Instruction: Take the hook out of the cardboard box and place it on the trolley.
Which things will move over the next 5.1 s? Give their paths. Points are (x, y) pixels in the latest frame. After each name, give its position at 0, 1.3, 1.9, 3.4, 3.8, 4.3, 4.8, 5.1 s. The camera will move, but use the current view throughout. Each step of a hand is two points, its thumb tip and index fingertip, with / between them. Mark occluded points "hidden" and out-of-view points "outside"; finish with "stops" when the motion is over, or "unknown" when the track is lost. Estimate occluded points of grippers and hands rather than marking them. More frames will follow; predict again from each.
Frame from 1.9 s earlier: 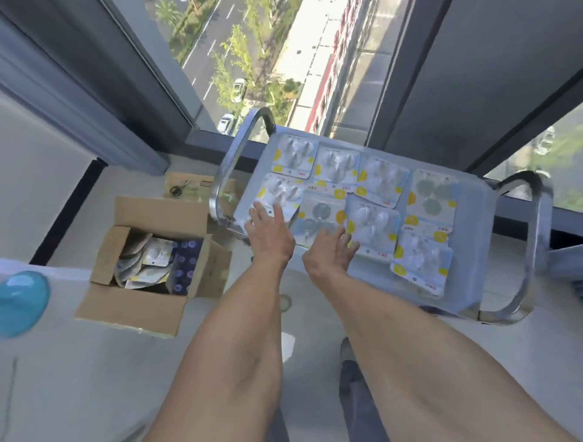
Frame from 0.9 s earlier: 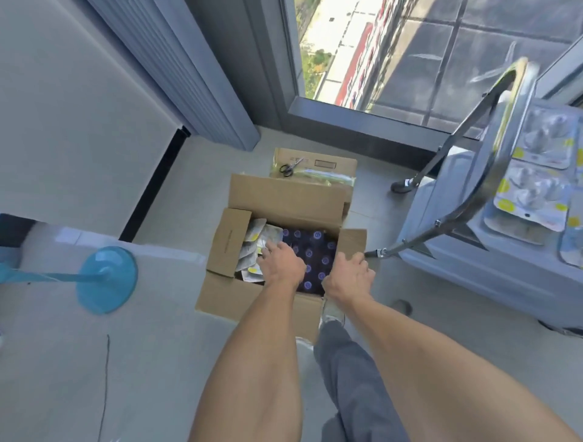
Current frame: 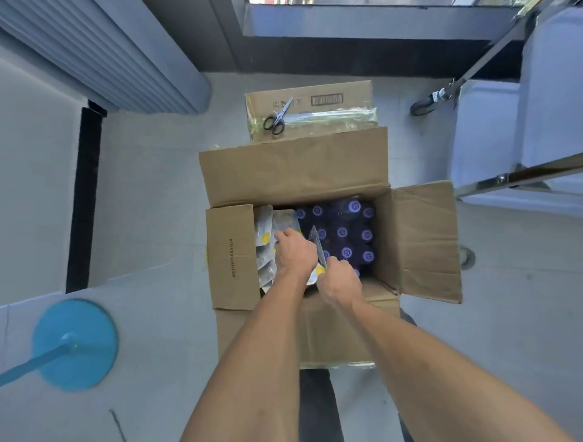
blue flower hook pack: (316, 250) (322, 248) (345, 264) (332, 263) (333, 261) (339, 249) (402, 178) (558, 110)
green hexagon hook pack: (286, 224) (280, 229) (264, 239) (304, 243) (301, 243) (297, 237) (364, 163) outside
left hand: (298, 242)/(290, 236) (259, 234)/(261, 232) (252, 247)/(247, 244) (298, 246)/(294, 244) (296, 248)/(291, 244) (293, 240)/(285, 242) (357, 176)/(343, 181) outside/(512, 33)
right hand: (331, 275)/(331, 269) (323, 262)/(320, 258) (337, 261)/(351, 262) (328, 262)/(334, 259) (332, 260)/(330, 257) (350, 241)/(353, 242) (489, 147)/(472, 148) outside

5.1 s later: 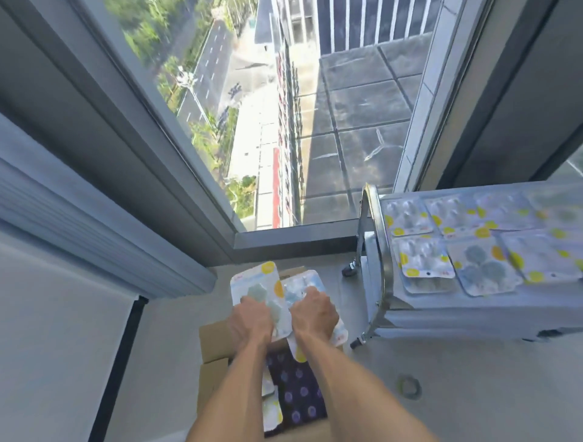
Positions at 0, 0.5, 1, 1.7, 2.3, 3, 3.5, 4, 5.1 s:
blue flower hook pack: (310, 307) (456, 331) outside (566, 217) (563, 211) (559, 206) stops
green hexagon hook pack: (261, 299) (381, 313) (542, 263) (507, 207) (508, 204) (504, 207) stops
left hand: (253, 307)/(250, 308) (385, 323)/(377, 329) (565, 267)/(544, 271) (518, 202)/(510, 210) (516, 202)/(515, 206) (509, 196)/(491, 194) (444, 255)/(423, 249) (323, 356)/(309, 355) (248, 397)/(244, 395)
right hand: (306, 300)/(307, 297) (478, 325)/(467, 319) outside (578, 205)/(579, 208) (575, 201)/(577, 206) (553, 189)/(553, 187) (476, 226)/(471, 218) (348, 328)/(339, 315) (280, 377)/(281, 378)

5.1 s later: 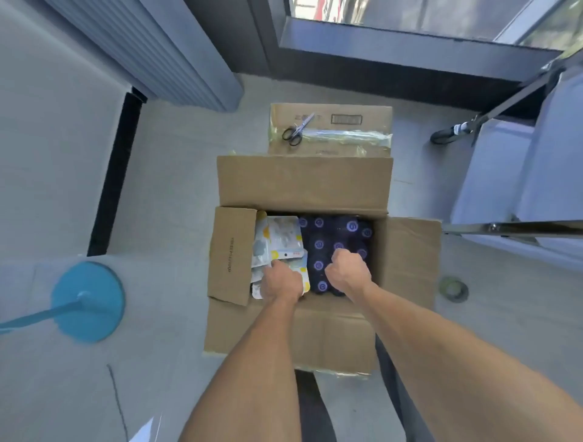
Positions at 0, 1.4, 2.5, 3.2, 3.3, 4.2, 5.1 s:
blue flower hook pack: (261, 244) (249, 235) (266, 235) (320, 225) (330, 221) outside outside
white oval hook pack: (285, 237) (284, 237) (315, 238) (417, 196) (449, 197) outside outside
left hand: (285, 275)/(277, 268) (260, 249)/(257, 245) (256, 250)/(255, 251) (316, 237)/(302, 246) (329, 246)/(308, 248) unknown
right hand: (338, 266)/(337, 265) (292, 262)/(291, 260) (323, 235)/(327, 232) (478, 175)/(466, 170) (536, 179)/(514, 173) unknown

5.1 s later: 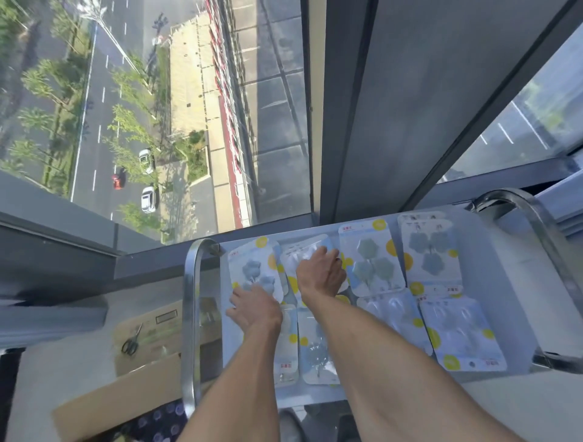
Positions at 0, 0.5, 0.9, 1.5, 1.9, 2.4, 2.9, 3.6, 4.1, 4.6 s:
left hand: (262, 292)/(255, 292) (260, 297)/(255, 290) (221, 311)/(206, 290) outside outside outside outside outside outside outside
right hand: (313, 261)/(320, 256) (316, 263)/(316, 255) (289, 292)/(295, 276) outside outside outside outside outside outside outside

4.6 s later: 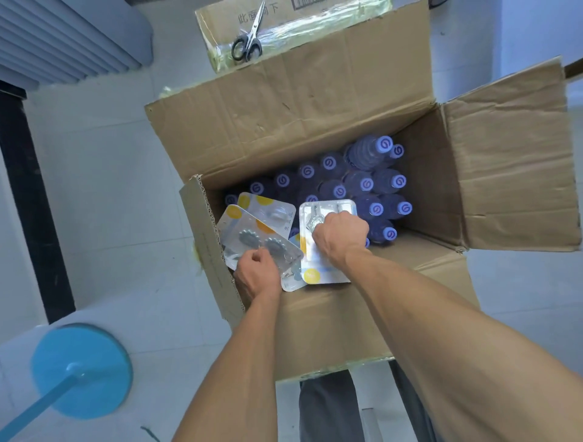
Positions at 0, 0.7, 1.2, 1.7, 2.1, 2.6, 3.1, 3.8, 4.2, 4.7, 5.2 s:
blue round hook pack: (259, 244) (291, 220) (528, 16) hidden hidden hidden hidden hidden hidden hidden hidden
green hook pack: (327, 241) (313, 227) (486, 114) hidden hidden hidden hidden hidden hidden hidden hidden
left hand: (260, 252)/(269, 263) (291, 217)/(302, 222) (461, 160)/(517, 149) unknown
right hand: (331, 227)/(327, 227) (324, 209)/(325, 227) (528, 47)/(461, 89) unknown

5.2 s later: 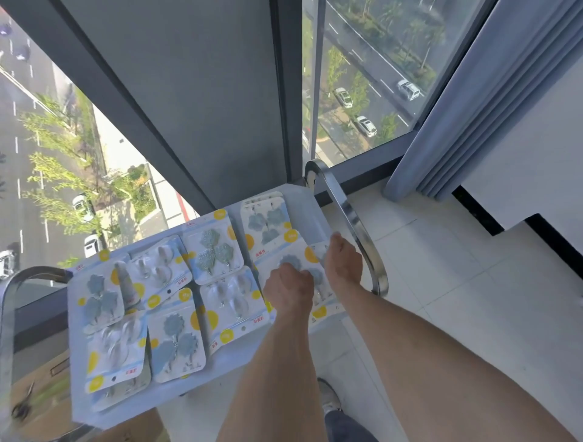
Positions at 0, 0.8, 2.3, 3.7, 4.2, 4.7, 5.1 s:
blue round hook pack: (293, 271) (325, 291) (219, 440) hidden hidden hidden hidden
left hand: (297, 272)/(290, 277) (285, 291)/(282, 283) outside outside outside outside outside
right hand: (339, 234)/(330, 248) (319, 287)/(325, 278) outside outside outside outside outside

